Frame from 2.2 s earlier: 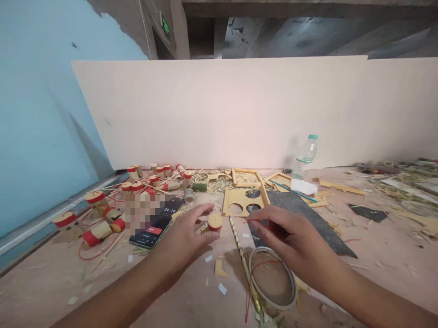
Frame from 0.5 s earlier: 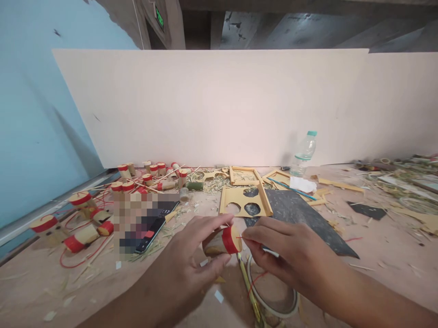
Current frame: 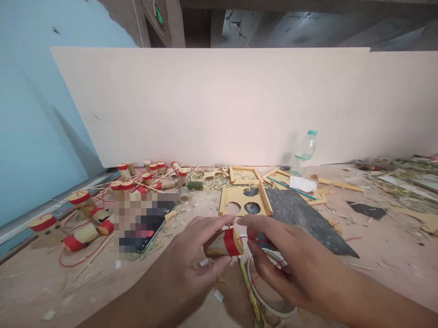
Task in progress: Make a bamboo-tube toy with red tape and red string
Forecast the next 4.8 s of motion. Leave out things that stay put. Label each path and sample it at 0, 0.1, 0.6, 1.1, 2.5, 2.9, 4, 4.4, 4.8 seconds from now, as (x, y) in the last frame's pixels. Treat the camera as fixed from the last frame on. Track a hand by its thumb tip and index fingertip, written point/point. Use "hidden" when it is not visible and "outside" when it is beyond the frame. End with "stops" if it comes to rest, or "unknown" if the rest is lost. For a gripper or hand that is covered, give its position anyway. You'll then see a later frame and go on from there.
bamboo tube with red tape: (224, 242) (224, 243) (225, 245) (226, 245) (241, 261) (260, 252) (235, 255) (222, 254) (210, 273)
red string: (252, 273) (253, 275) (252, 276) (253, 276) hidden (281, 277) (219, 222) (215, 229) (211, 236)
left hand: (224, 255)/(237, 218) (226, 255)/(237, 219) (228, 257)/(238, 219) (229, 257)/(237, 218) (244, 279)/(250, 223) (237, 283)/(226, 212) (204, 211)/(209, 201) (198, 203)/(202, 192) (198, 220)/(210, 217)
right hand: (257, 244)/(235, 232) (257, 241)/(237, 236) (256, 242)/(242, 240) (251, 240)/(247, 236) (232, 288)/(229, 207) (256, 220)/(233, 207) (239, 256)/(212, 247) (215, 268)/(215, 251) (206, 294)/(208, 272)

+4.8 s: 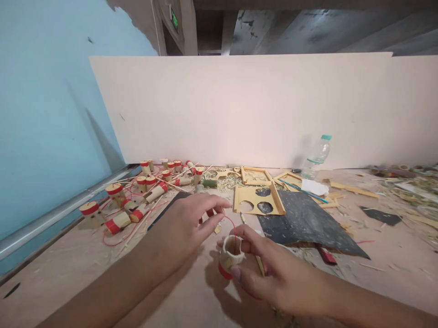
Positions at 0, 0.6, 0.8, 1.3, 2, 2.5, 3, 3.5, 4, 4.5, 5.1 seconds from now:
bamboo tube with red tape: (231, 257) (226, 268) stops
red string: (233, 226) (225, 246) (224, 231) (224, 225) (224, 230) (224, 231) (226, 233) (227, 234) (227, 241) (229, 246) (230, 244)
left hand: (222, 212)/(231, 210) (223, 225)/(236, 228) (222, 222)/(231, 218) (216, 216)/(215, 205) (222, 224)/(226, 213) (221, 227)/(225, 234) (227, 233)/(226, 235) (227, 232)/(227, 236) (227, 233)/(230, 226) (216, 225)/(217, 224) (222, 227)/(223, 236)
right hand: (231, 273)/(230, 256) (224, 246)/(219, 240) (216, 237)/(219, 250) (224, 233)/(224, 245) (224, 234)/(222, 245) (223, 236)/(220, 246) (226, 236)/(224, 242) (226, 235)/(223, 238) (225, 237)/(224, 237) (227, 232)/(225, 234) (226, 228)/(227, 237)

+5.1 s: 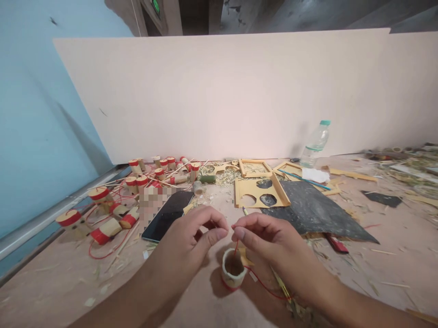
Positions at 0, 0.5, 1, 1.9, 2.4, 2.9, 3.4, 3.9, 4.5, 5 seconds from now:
red string: (236, 245) (231, 236) (233, 239) stops
left hand: (225, 226)/(227, 236) (225, 229)/(231, 236) (219, 233)/(236, 236) (225, 228)/(236, 232) (224, 226)/(234, 232) (226, 227)/(234, 234) (227, 229)/(237, 237) (225, 232)/(238, 238) (210, 229)/(225, 222) (223, 228)/(232, 240)
right hand: (231, 228)/(232, 237) (229, 234)/(224, 241) (231, 226)/(227, 237) (227, 233)/(227, 235) (231, 229)/(232, 236) (233, 229)/(231, 238) (227, 242)/(233, 239) (229, 244)/(234, 243) (229, 236)/(236, 241) (229, 245)/(238, 242)

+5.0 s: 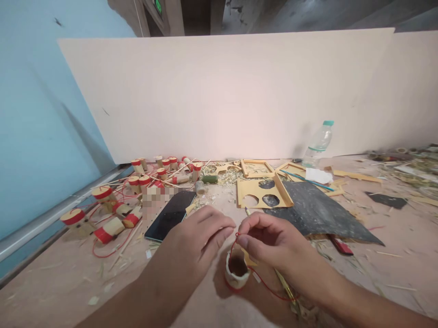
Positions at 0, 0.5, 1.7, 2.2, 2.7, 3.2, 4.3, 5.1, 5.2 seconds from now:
left hand: (226, 228)/(235, 240) (231, 234)/(236, 244) (234, 236)/(235, 246) (241, 233)/(231, 243) (240, 234)/(236, 246) (240, 234)/(240, 248) (240, 233)/(235, 245) (233, 228)/(229, 241) (234, 227)/(229, 241)
right hand: (232, 245)/(241, 243) (235, 240)/(239, 241) (239, 242)/(239, 246) (237, 242)/(236, 246) (240, 241)/(239, 248) (243, 244)/(239, 251) (240, 239)/(236, 247) (236, 246)/(232, 245) (235, 247)/(233, 252)

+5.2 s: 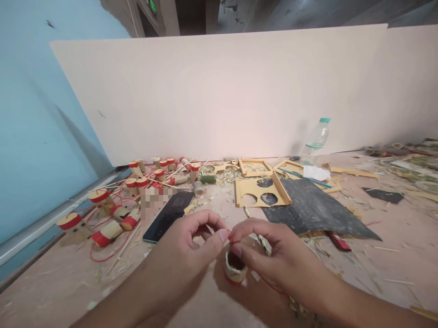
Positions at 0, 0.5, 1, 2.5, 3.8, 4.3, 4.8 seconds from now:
red string: (230, 239) (232, 232) (230, 227) (237, 237) (232, 241) (234, 237) (234, 241)
left hand: (232, 228)/(227, 241) (233, 227)/(229, 240) (230, 221)/(222, 228) (238, 233)/(235, 240) (230, 225)/(236, 214) (233, 237)/(239, 225) (234, 234)/(234, 224)
right hand: (234, 247)/(232, 252) (235, 245)/(235, 248) (234, 236)/(234, 223) (236, 239)/(236, 246) (236, 239)/(239, 248) (234, 243)/(242, 252) (236, 243)/(230, 251)

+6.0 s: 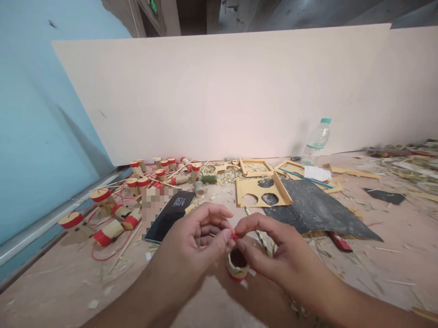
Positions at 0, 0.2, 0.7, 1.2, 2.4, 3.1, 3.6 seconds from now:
left hand: (237, 231)/(233, 222) (235, 232)/(233, 223) (236, 236)/(242, 240) (233, 233)/(242, 235) (236, 228)/(234, 229) (228, 234)/(236, 241) (229, 235)/(237, 239)

